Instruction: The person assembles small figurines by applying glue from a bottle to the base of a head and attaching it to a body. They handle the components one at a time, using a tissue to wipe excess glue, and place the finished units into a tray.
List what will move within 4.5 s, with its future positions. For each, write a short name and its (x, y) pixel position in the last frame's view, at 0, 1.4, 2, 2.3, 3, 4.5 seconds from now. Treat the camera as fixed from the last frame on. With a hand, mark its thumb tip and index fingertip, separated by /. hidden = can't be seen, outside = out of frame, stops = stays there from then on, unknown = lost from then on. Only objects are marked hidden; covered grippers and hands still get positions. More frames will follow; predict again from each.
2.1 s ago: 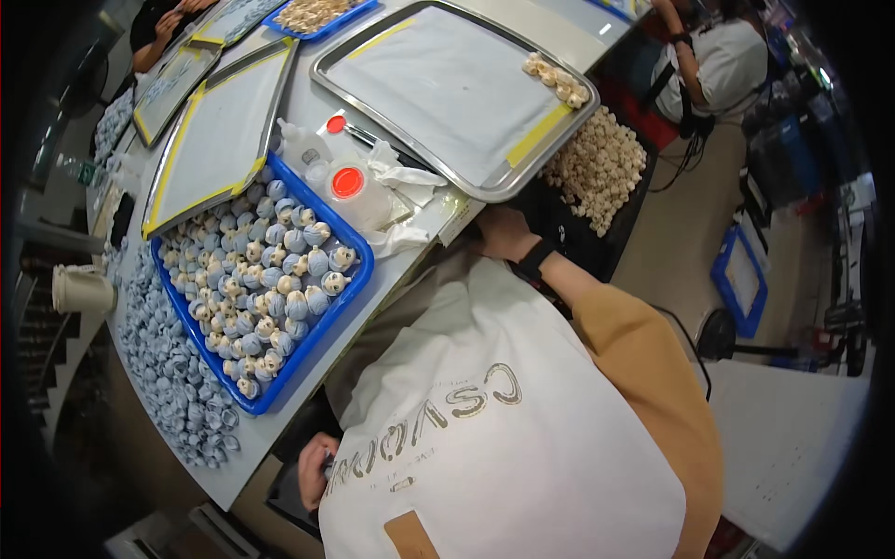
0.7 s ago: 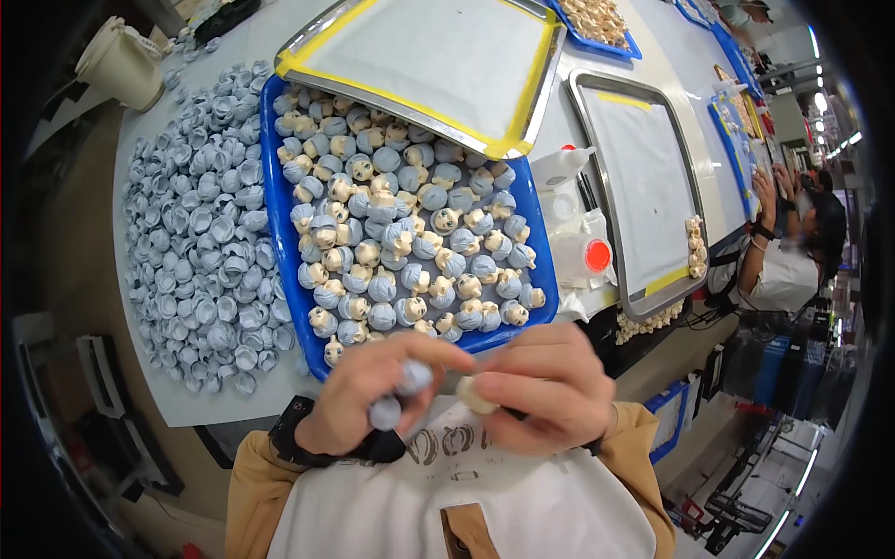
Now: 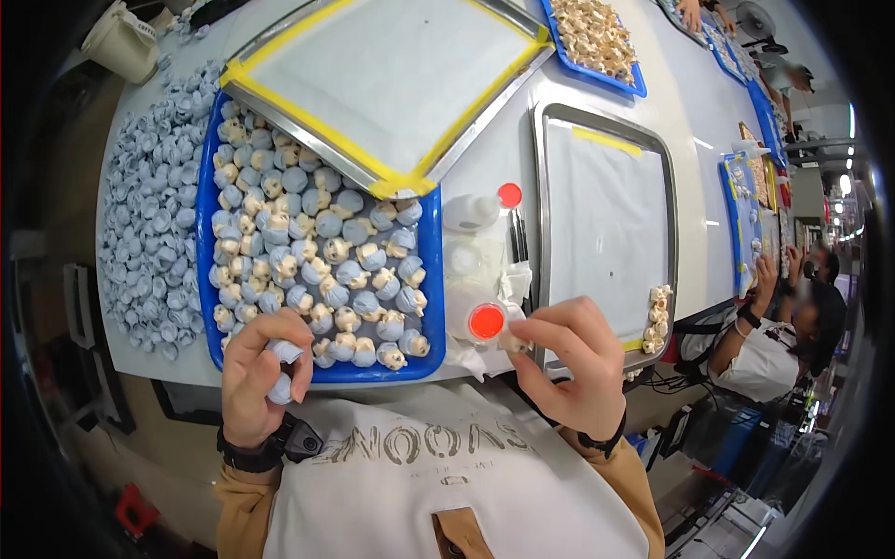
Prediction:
cream doll head: (516, 340) (504, 324) (429, 413) (350, 422) (345, 438) hidden
light blue doll hair cap: (284, 352) (285, 415) (342, 400) (338, 409) (337, 440) hidden
handful of light blue hair caps: (278, 389) (254, 402) (289, 397) (285, 405) (303, 420) (212, 392)
white glue squeeze bottle: (471, 212) (471, 212) (471, 212) (471, 212) (471, 212) (500, 194)
left hand: (262, 360)/(311, 338) (263, 424)/(294, 394) (330, 418)/(336, 371) (333, 426)/(336, 385) (338, 448)/(349, 398) (235, 393)/(231, 355)
right hand: (523, 356)/(522, 330) (514, 334)/(511, 316) (431, 416)/(434, 403) (371, 429)/(353, 417) (332, 456)/(344, 414) (501, 208)/(505, 179)

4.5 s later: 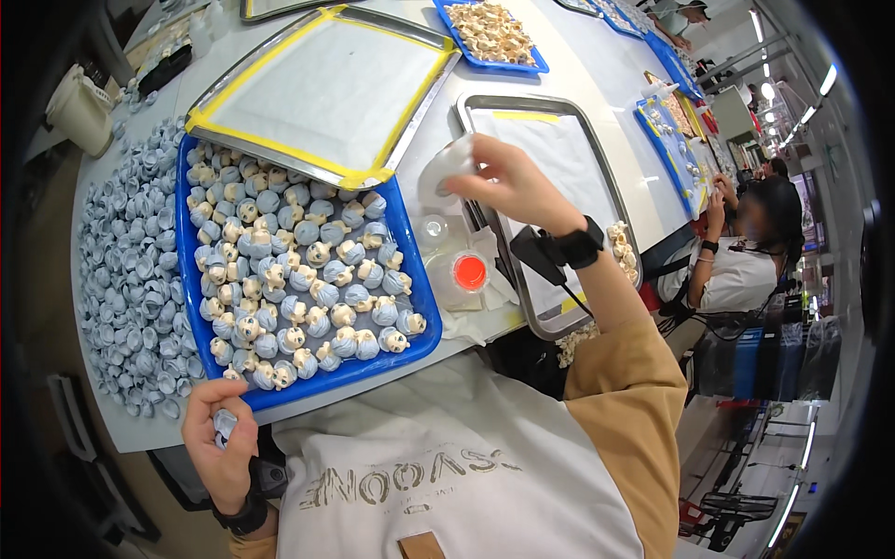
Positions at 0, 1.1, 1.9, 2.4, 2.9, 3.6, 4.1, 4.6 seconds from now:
handful of light blue hair caps: (224, 426) (263, 426) (253, 423) stops
white glue squeeze bottle: (447, 170) (529, 329) (528, 317) (531, 309) stops
left hand: (248, 420)/(235, 385) (300, 422)/(286, 396) (285, 419)/(274, 396) stops
right hand: (451, 186)/(448, 164) (520, 348)/(522, 316) (516, 334)/(531, 316) (529, 329)/(544, 310) (538, 330)/(550, 307) stops

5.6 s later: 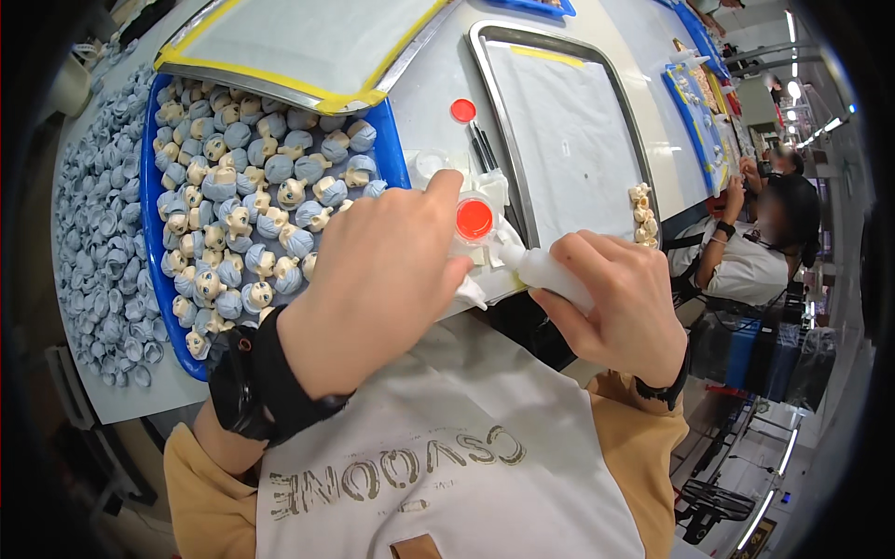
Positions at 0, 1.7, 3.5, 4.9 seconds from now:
white glue squeeze bottle: (554, 277) hidden (557, 242) (424, 95)
left hand: (452, 267)/(451, 187) (466, 255)/(470, 200) (447, 251)/(442, 162) (449, 260)/(448, 164)

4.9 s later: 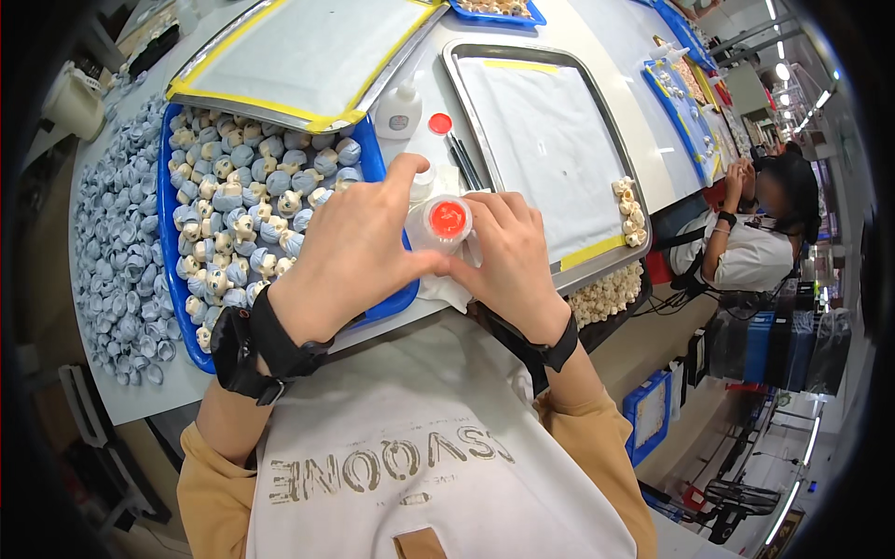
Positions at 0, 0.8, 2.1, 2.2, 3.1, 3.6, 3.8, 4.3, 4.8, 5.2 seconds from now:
handful of light blue hair caps: hidden hidden hidden hidden hidden (278, 405) (230, 386) (211, 377) (219, 384) (228, 395)
crumpled white tissue: (445, 292) (445, 292) (337, 403) (341, 409) (360, 396) (375, 385) (462, 261) (445, 294) (497, 204) (485, 193)
left hand: (430, 256)/(422, 169) (401, 407)/(277, 323) (334, 401)/(284, 360) (342, 405)/(292, 367) (386, 428)/(323, 361) (355, 408)/(305, 358) (231, 382)/(221, 316) (178, 340)/(212, 347) (183, 351)/(226, 347) (180, 395)/(249, 366)
right hand: (445, 258)/(461, 209) (501, 249)/(505, 211) (389, 432)/(337, 414) (397, 422)/(343, 419) (401, 364)/(345, 362) (438, 375)/(389, 371) (497, 285)/(479, 266) (455, 301)/(444, 287) (521, 237)/(523, 221) (457, 291)/(459, 282)

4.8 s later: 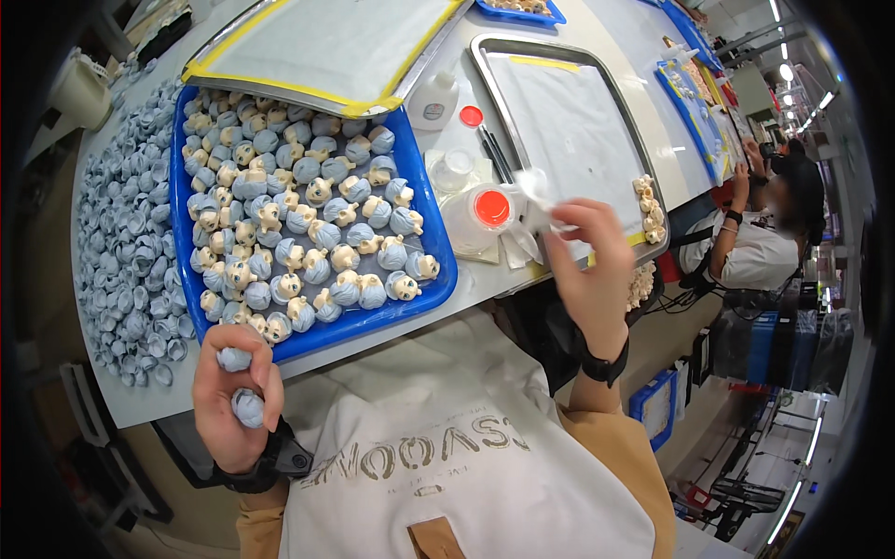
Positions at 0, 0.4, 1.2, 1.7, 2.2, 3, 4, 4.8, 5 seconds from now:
handful of light blue hair caps: (242, 387) (253, 400) (291, 448) (298, 429) (276, 404) (281, 399) (266, 366) (248, 384) (254, 395)
crumpled white tissue: (531, 200) (519, 186) stops
left hand: (201, 351)/(249, 346) (199, 402)/(275, 367) (383, 499)/(333, 400) (394, 463)/(340, 390) (364, 432)/(300, 360) (390, 429)/(318, 365) (390, 428)/(306, 356) (385, 428)/(283, 373) (372, 432)/(298, 381)
right hand: (554, 233)/(558, 217) (488, 287)/(491, 279) (393, 425)/(364, 415) (404, 455)/(352, 453) (378, 460)/(368, 438) (402, 461)/(411, 438) (415, 442)/(422, 465) (423, 452)/(422, 471) (422, 453)/(429, 472)

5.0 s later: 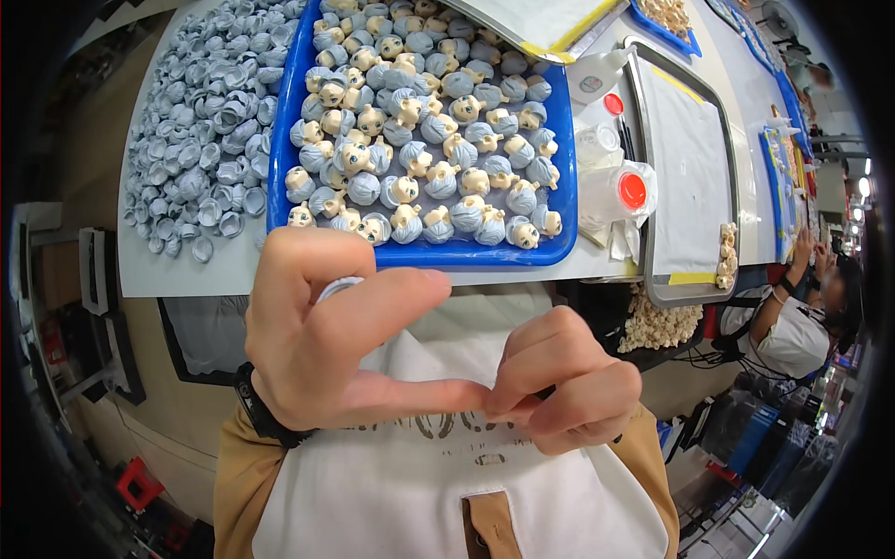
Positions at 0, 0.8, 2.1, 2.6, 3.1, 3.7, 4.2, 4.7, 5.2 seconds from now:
handful of light blue hair caps: (340, 291) (364, 307) (381, 321) (370, 313) (366, 309) (366, 303) (365, 301) (356, 306) (357, 318)
left hand: (454, 374)/(430, 284) (465, 370)/(419, 262) (476, 380)/(432, 280) (467, 372)/(427, 273) (465, 368)/(413, 262) (467, 375)/(412, 256) (469, 377)/(410, 253) (465, 372)/(404, 257) (469, 375)/(398, 276)
right hand: (498, 411)/(508, 432) (488, 412)/(502, 425) (504, 403)/(506, 432) (495, 394)/(510, 428) (488, 398)/(501, 425) (482, 394)/(508, 421) (482, 397)/(498, 423) (475, 402)/(495, 421) (476, 415)/(512, 428)

